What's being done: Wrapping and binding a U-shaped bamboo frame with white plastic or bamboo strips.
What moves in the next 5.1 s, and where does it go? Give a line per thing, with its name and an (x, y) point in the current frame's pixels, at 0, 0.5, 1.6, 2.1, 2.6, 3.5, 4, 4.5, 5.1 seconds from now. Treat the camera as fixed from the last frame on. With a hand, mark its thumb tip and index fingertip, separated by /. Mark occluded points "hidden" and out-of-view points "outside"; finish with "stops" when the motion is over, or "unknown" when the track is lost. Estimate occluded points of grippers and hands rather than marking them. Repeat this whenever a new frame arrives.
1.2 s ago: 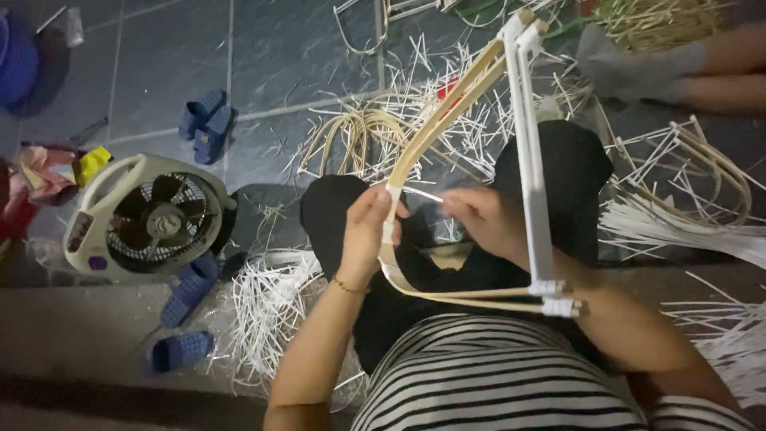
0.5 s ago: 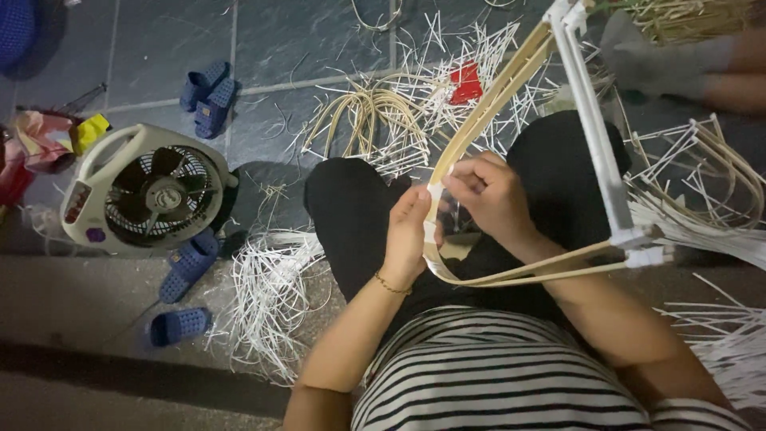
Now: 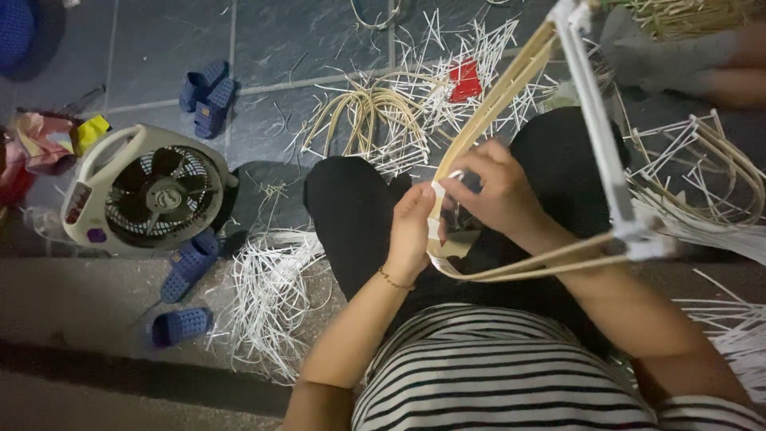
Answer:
U-shaped bamboo frame with white crossbars: (515, 158) (523, 154) (499, 146) (425, 139) (496, 160) (412, 153) (411, 153) (417, 157) (438, 161)
right hand: (447, 183)/(456, 164) (455, 182)/(458, 172) (477, 182)/(486, 161) (474, 198)/(458, 185) (473, 195)/(466, 177) (459, 181)/(461, 176) (458, 175)/(459, 162) (459, 178)/(462, 166) (463, 187)/(460, 165)

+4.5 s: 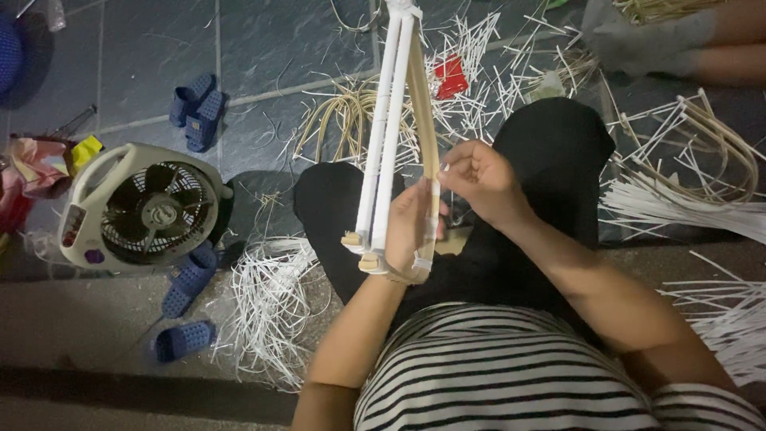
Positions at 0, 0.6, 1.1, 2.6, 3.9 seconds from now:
U-shaped bamboo frame with white crossbars: (402, 158) (424, 161) (423, 165) (367, 142) hidden
thin white binding strip: (444, 171) (445, 186) (453, 186) (443, 198) hidden
left hand: (424, 181)/(444, 191) (417, 190)/(442, 196) (430, 194)/(448, 215) (429, 181)/(443, 196) (323, 210)/(327, 196)
right hand: (445, 175)/(447, 164) (450, 184)/(445, 162) (448, 192)/(438, 187) (447, 234)/(448, 229) unknown

